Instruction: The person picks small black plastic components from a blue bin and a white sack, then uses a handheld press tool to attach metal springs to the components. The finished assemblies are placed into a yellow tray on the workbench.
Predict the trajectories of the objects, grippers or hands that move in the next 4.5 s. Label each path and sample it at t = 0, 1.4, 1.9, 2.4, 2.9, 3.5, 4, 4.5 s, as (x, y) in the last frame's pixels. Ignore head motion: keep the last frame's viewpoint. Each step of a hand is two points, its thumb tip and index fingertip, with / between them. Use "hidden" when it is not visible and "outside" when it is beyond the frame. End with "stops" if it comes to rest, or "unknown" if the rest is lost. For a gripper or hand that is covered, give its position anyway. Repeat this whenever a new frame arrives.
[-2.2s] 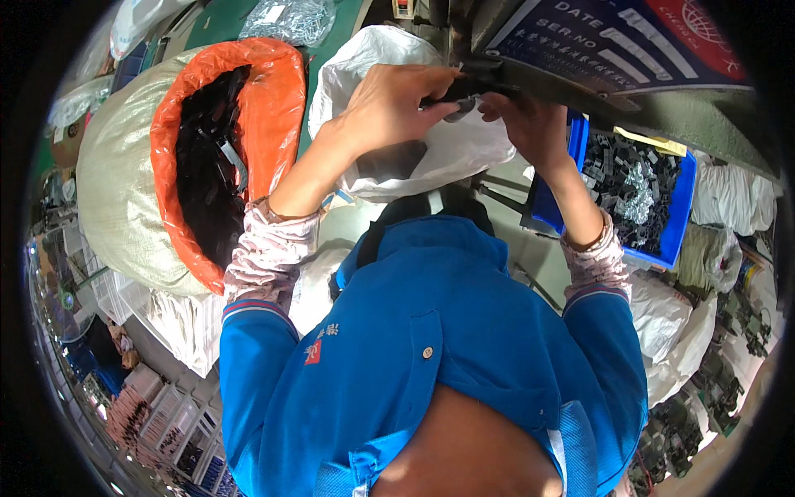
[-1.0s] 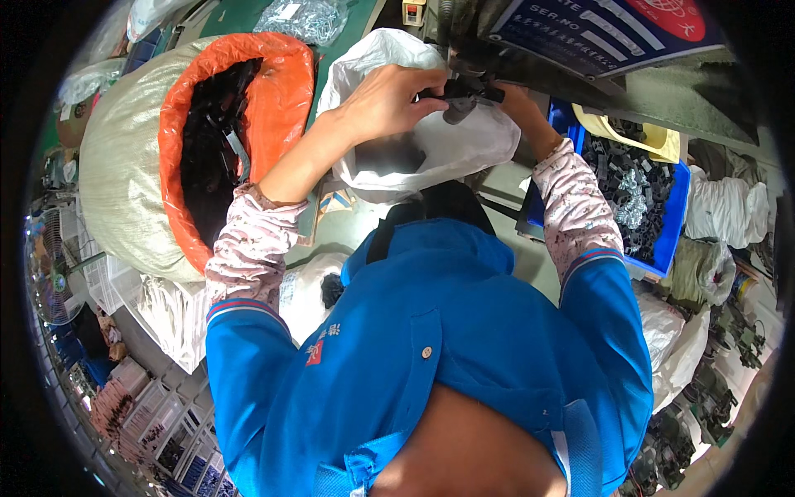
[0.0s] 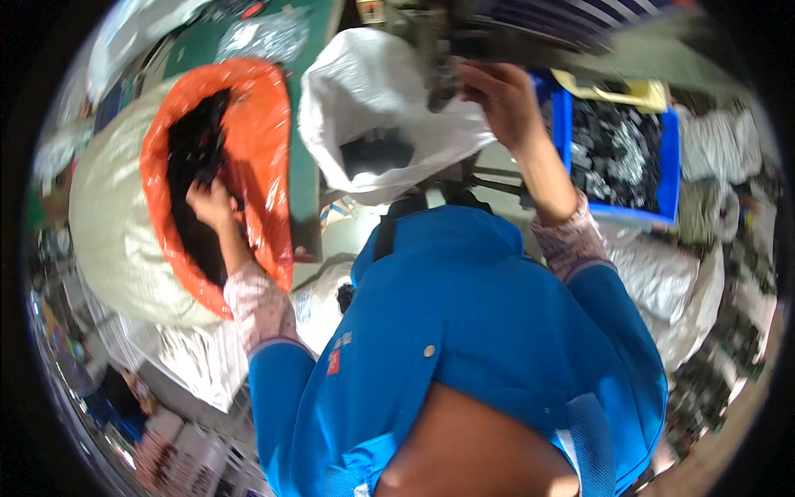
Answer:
long curved black lever: (206, 178) (549, 183) (563, 184) (579, 173) (581, 172) (593, 168) (585, 159) (577, 153)
small metal coil spring: hidden (592, 190) (584, 180) (595, 177) (601, 179) (614, 173) (604, 161) (590, 155)
left hand: (214, 178)/(198, 180) (568, 183)/(564, 176) (580, 178)/(575, 167) (597, 181)/(593, 159) (603, 174)/(593, 164) (614, 171)/(605, 160) (604, 158)/(593, 147) (592, 173)/(587, 156)
right hand: (466, 70)/(457, 65) (597, 198)/(598, 190) (587, 178)/(590, 178) (602, 186)/(598, 183) (604, 183)/(607, 175) (619, 176)/(612, 168) (614, 164)/(612, 154) (607, 162)/(602, 152)

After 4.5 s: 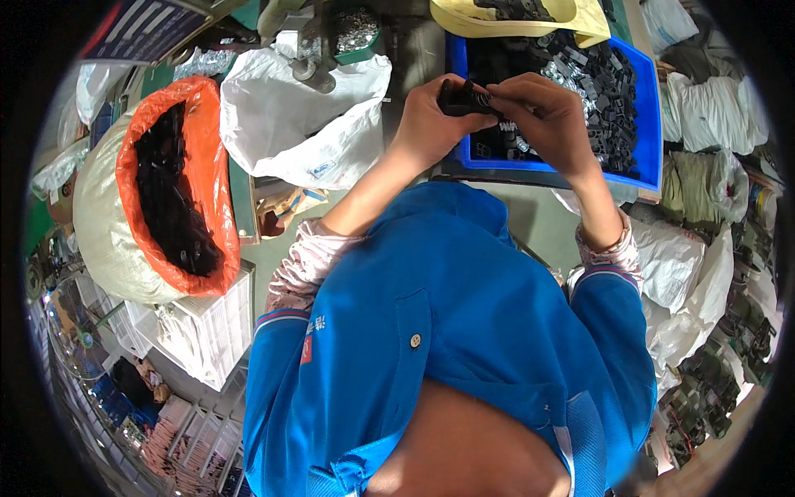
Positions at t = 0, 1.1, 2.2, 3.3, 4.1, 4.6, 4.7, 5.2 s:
long curved black lever: (460, 99) (395, 108) (432, 126) (471, 112) (361, 91) (319, 104) (310, 103) (291, 93)
short black handle piece: hidden hidden hidden hidden (436, 6) (352, 73) (347, 74) (322, 68)
left hand: (490, 121)/(480, 101) (415, 109)/(411, 110) (441, 143)/(439, 120) (484, 122)/(464, 106) (377, 103)/(351, 121) (325, 118)/(299, 134) (319, 119)/(294, 132) (295, 113)/(287, 103)
right hand: (501, 103)/(491, 91) (452, 96)/(442, 82) (456, 86)/(450, 79) (495, 107)/(492, 101) (437, 17)/(430, 8) (357, 83)/(345, 64) (356, 84)/(338, 67) (325, 86)/(307, 70)

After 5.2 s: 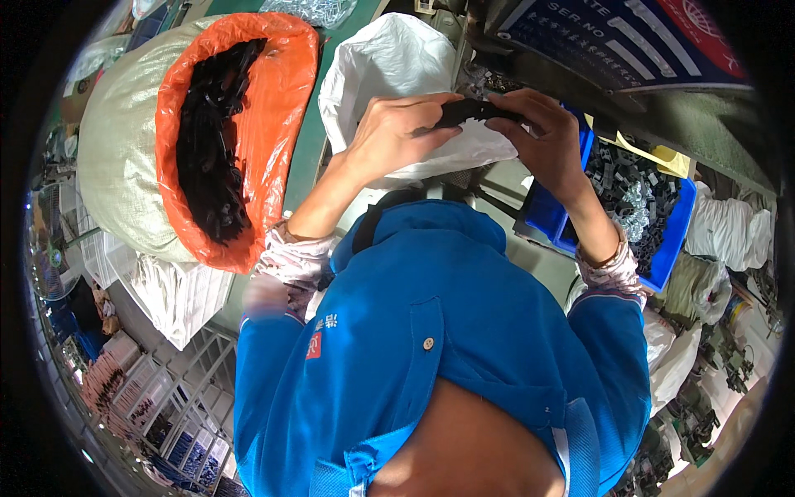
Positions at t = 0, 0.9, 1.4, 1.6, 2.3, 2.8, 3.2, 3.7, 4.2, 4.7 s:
long curved black lever: (452, 113) (457, 84) (460, 83) (450, 84) (453, 85) (454, 86) (455, 83) (452, 82) (432, 174) (407, 188)
short black handle piece: (499, 112) (500, 87) (500, 85) (498, 85) (492, 81) (489, 78) (501, 87) (505, 85) (464, 160) (424, 164)
left hand: (446, 135)/(442, 120) (453, 100)/(457, 81) (450, 100)/(455, 71) (437, 105)/(441, 81) (438, 100)/(441, 82) (445, 100)/(449, 83) (443, 101)/(450, 80) (438, 100)/(446, 78) (421, 186)/(412, 180) (403, 201)/(391, 203)
right hand: (491, 129)/(485, 104) (491, 94)/(497, 78) (489, 94)/(494, 75) (488, 95)/(493, 79) (495, 82)/(498, 88) (504, 88)/(503, 79) (499, 92)/(500, 81) (496, 86)/(494, 77) (461, 120)/(464, 153) (408, 129)/(420, 142)

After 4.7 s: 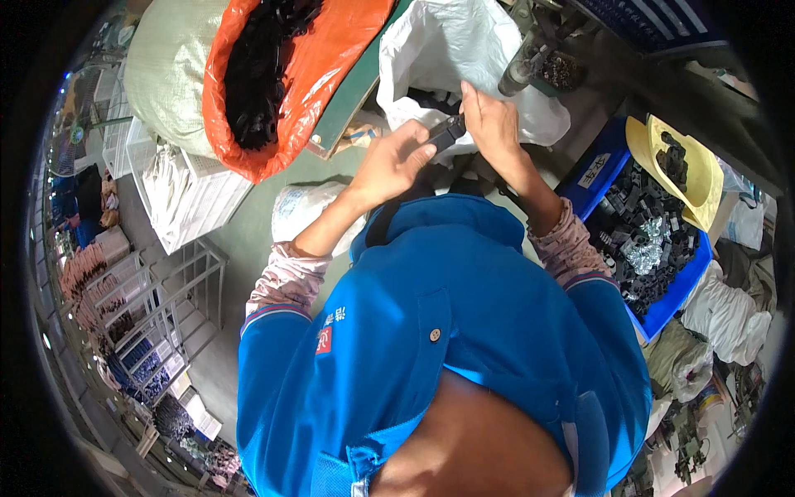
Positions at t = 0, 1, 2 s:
long curved black lever: (441, 139) (398, 104) (385, 107)
short black handle piece: (465, 123) (432, 88) (422, 92)
left hand: (433, 149)/(421, 148) (386, 103)/(385, 113) (370, 102)/(395, 106)
right hand: (460, 86)/(467, 105) (427, 51)/(437, 100) (437, 60)/(438, 100)

